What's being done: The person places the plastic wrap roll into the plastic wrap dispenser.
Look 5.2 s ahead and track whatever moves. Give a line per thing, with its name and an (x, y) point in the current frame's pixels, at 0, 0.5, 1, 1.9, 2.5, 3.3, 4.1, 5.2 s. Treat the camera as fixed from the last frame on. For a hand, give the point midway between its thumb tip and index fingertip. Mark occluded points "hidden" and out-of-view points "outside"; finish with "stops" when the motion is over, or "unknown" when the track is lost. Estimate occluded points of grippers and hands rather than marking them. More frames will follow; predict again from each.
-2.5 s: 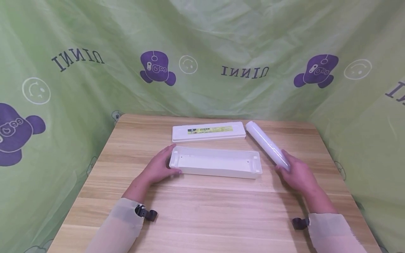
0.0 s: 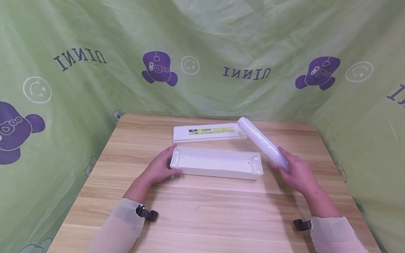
white plastic wrap roll: (263, 143) (261, 142) (258, 142) (253, 143) (249, 143) (246, 143) (241, 145) (233, 146)
right hand: (279, 157) (277, 157) (275, 157) (270, 157) (267, 157) (263, 157) (260, 158) (251, 158)

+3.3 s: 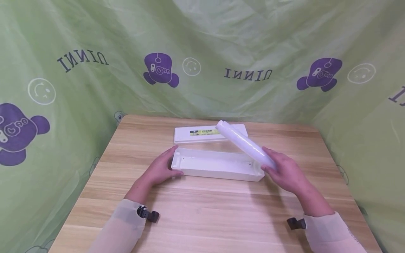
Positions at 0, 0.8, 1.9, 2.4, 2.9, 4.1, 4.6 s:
white plastic wrap roll: (247, 145) (243, 146) (234, 147) (229, 147) (224, 149) (217, 158) (217, 162)
right hand: (264, 158) (261, 159) (252, 159) (247, 159) (244, 160) (235, 165) (232, 167)

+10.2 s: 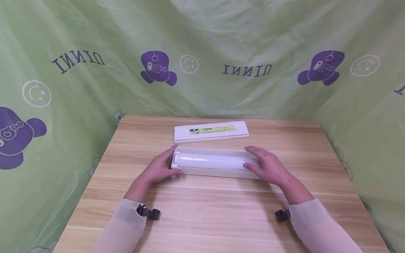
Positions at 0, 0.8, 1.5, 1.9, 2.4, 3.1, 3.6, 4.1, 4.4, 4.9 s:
left hand: (179, 158) (176, 153) (170, 144) (169, 141) (170, 139) (172, 137) (176, 136) stops

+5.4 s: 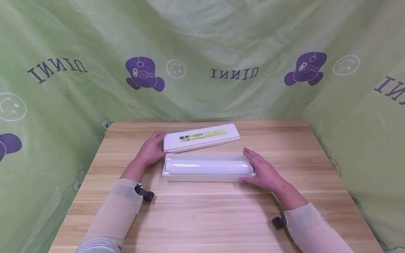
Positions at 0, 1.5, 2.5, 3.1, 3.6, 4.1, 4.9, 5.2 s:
white dispenser lid with green label: (202, 137) (194, 139) (193, 135) (197, 137) (205, 144) (210, 151) (211, 154) (212, 156)
left hand: (167, 143) (160, 151) (156, 148) (159, 150) (165, 153) (168, 157) (170, 158) (171, 159)

